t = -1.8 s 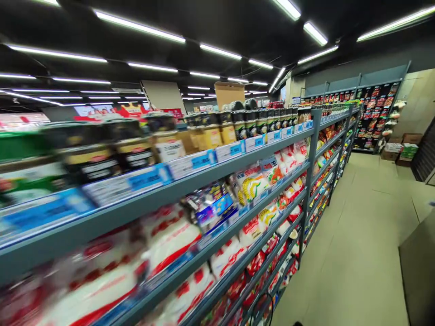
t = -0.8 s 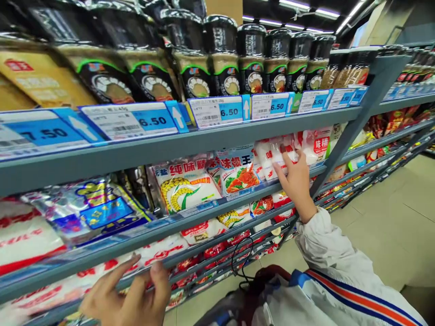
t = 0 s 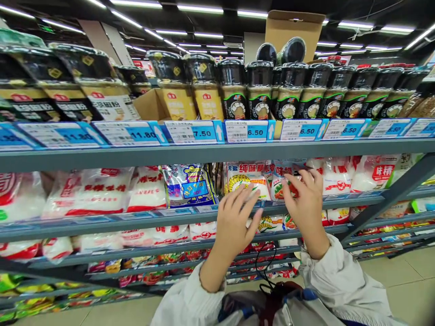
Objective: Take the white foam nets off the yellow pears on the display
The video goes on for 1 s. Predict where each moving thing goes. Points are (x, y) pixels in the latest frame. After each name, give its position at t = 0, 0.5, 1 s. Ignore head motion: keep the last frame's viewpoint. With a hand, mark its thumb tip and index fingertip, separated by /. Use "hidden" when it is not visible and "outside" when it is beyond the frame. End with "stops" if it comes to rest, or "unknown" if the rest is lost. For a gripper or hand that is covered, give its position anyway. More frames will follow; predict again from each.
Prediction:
left hand: (256, 208)/(259, 190) (248, 206)/(244, 186) (197, 193)/(183, 180)
right hand: (279, 183)/(279, 176) (268, 174)/(266, 178) (247, 193)/(257, 178)

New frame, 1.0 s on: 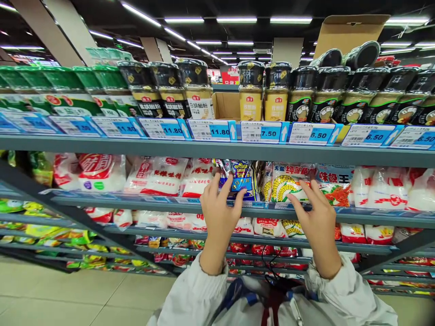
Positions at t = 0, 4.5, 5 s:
white MSG bag with red lettering: (165, 177) (172, 177) (175, 174)
left hand: (242, 188)/(232, 175) (162, 167)/(160, 160) (163, 161)/(165, 163)

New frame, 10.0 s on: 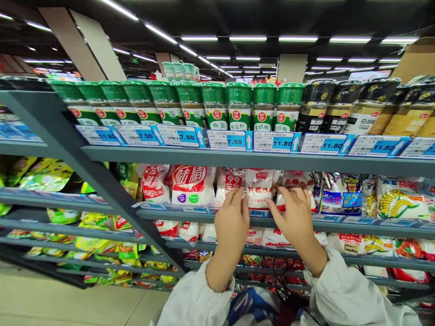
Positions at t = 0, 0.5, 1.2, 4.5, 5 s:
left hand: (245, 198)/(245, 189) (235, 213)/(239, 194) (185, 212)/(190, 191) (232, 272)/(225, 266) unknown
right hand: (269, 198)/(273, 190) (250, 200)/(256, 184) (298, 314)/(293, 300) (243, 264)/(249, 260) unknown

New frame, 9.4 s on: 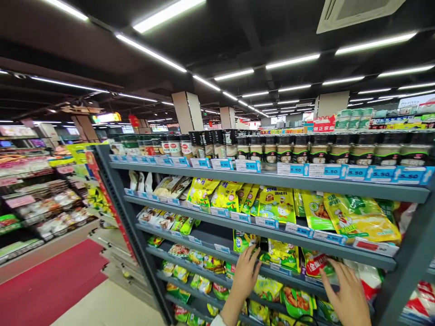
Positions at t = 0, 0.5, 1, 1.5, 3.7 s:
left hand: (258, 261)/(262, 249) (254, 260)/(259, 256) (256, 272)/(257, 257) (195, 240)/(202, 233) (112, 251)/(115, 234)

